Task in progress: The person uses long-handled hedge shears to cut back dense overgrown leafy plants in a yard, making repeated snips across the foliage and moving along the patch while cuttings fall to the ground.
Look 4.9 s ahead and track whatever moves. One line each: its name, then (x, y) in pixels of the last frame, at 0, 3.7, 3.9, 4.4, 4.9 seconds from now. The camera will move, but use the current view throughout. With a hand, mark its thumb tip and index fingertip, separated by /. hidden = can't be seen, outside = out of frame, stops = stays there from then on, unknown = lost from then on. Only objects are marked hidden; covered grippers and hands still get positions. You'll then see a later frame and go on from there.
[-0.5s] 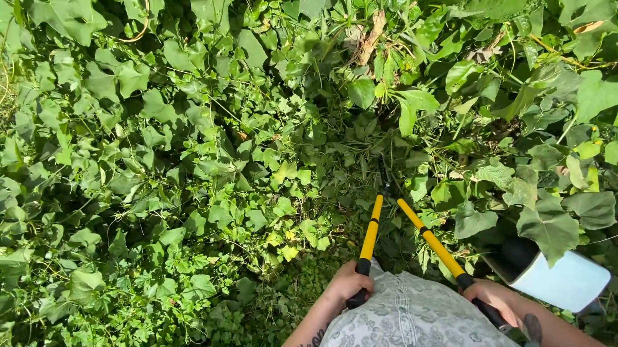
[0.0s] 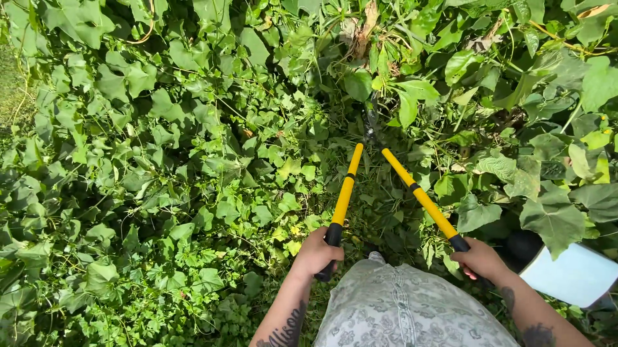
yellow-handled hedge shears: (371, 134) (343, 45) (335, 44) (341, 58) (334, 61)
left hand: (343, 255)/(337, 241) (220, 58)/(222, 54) (237, 89)/(238, 86) (253, 137)/(258, 136) (288, 165)/(287, 164)
right hand: (454, 259)/(460, 256) outside (401, 73)/(410, 73) (406, 149)/(405, 140) (437, 187)/(430, 185)

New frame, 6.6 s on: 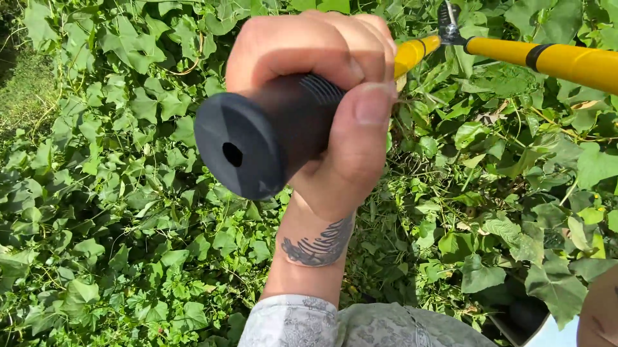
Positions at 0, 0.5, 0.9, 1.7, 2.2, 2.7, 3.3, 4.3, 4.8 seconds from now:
yellow-handled hedge shears: (451, 36) (374, 75) (363, 62) (367, 88) (370, 98) (364, 105) (353, 118) (362, 98) (361, 103)
left hand: (375, 86)/(346, 82) outside (290, 66)/(288, 68) (320, 196)/(321, 189) (363, 247)/(351, 246) (292, 238)/(286, 232) (272, 255)/(270, 245) (330, 235)/(324, 236) (311, 247)/(307, 244)

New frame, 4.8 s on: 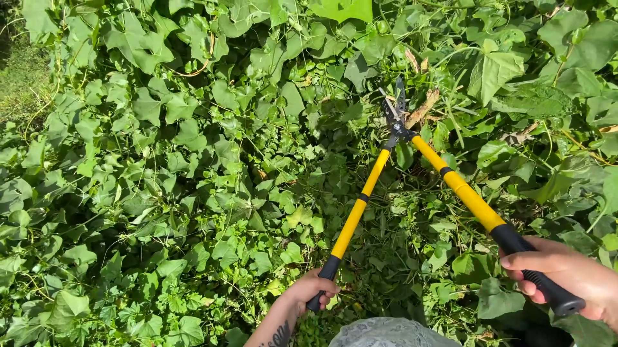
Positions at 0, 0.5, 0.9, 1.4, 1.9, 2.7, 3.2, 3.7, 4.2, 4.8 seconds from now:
yellow-handled hedge shears: (398, 129) (391, 163) (379, 175) (344, 194) (346, 146) (353, 109) (365, 85) (337, 91) (343, 130) (367, 123)
left hand: (338, 288)/(331, 283) (330, 336)/(323, 328) outside/(316, 341) (281, 321)/(277, 314) (240, 247)/(238, 233) (280, 208)/(275, 200) (290, 186)/(281, 178) (236, 196)/(231, 184) (225, 174)/(223, 167) (309, 203)/(304, 196)
right hand: (506, 262)/(507, 259) (505, 341)/(503, 325) (494, 332)/(496, 325) (422, 329)/(422, 326) (409, 285)/(411, 277) (357, 234)/(360, 234) (348, 209)/(353, 209) (371, 230)/(376, 220) (364, 263)/(368, 259) (358, 222)/(364, 222)

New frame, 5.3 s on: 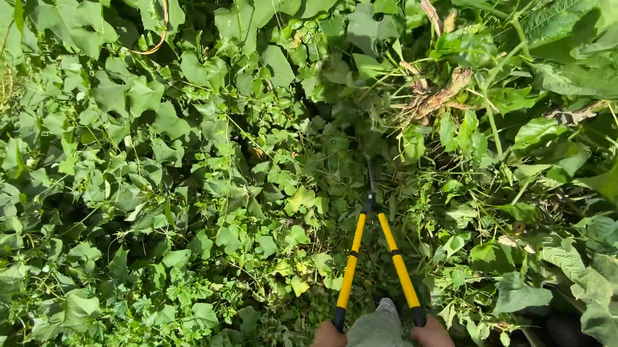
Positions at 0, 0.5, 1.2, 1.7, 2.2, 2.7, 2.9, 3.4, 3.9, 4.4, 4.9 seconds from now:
yellow-handled hedge shears: (371, 199) (357, 246) (317, 157) (314, 87) outside (321, 45) (322, 45) (381, 11) outside outside outside
left hand: (341, 338)/(330, 327) outside (208, 320)/(203, 310) (184, 196)/(183, 186) (264, 95)/(264, 96) (197, 91)/(198, 91) (204, 68)/(206, 71) (274, 103)/(272, 90) (227, 19)/(229, 12) (270, 44)/(271, 35) (182, 83)/(181, 70)
right hand: (412, 331)/(418, 326) outside/(445, 345) (400, 307)/(401, 297) (336, 255)/(338, 249) (322, 157)/(324, 154) (338, 217)/(337, 212) (329, 216)/(328, 211) (323, 165)/(324, 162) (327, 174)/(326, 169) (326, 131)/(326, 129) (308, 178)/(307, 176)

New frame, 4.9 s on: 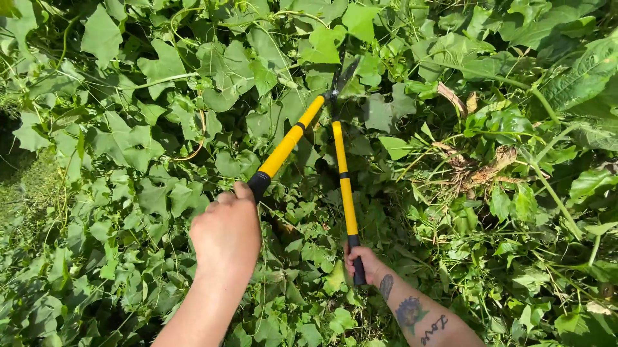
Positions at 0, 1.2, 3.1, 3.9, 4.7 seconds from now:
yellow-handled hedge shears: (332, 94) (317, 190) outside outside outside
left hand: (237, 206)/(236, 195) outside/(286, 346) outside outside outside
right hand: (350, 255)/(347, 252) (387, 330)/(391, 331) unknown

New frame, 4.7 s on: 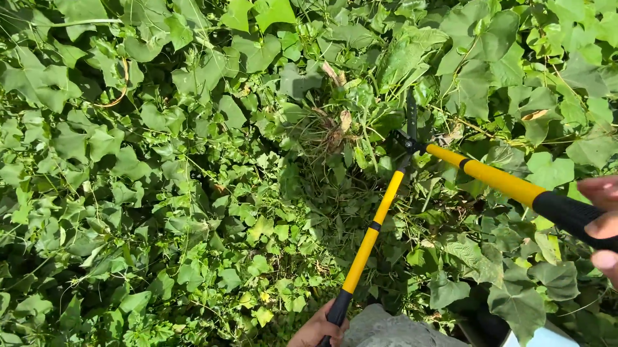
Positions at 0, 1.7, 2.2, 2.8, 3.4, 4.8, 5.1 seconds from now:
yellow-handled hedge shears: (411, 146) (418, 161) (392, 137) (448, 127) (417, 137) (406, 174) (421, 243)
left hand: (339, 338)/(349, 304) outside/(379, 326) (401, 331)/(399, 306) (404, 328)/(405, 311) (423, 346)/(427, 323) (395, 323)/(389, 326) outside
right hand: (481, 177)/(488, 173) (546, 184)/(554, 178) (426, 220)/(429, 209) (413, 333)/(416, 322) (547, 207)/(552, 192) (433, 315)/(439, 312) outside

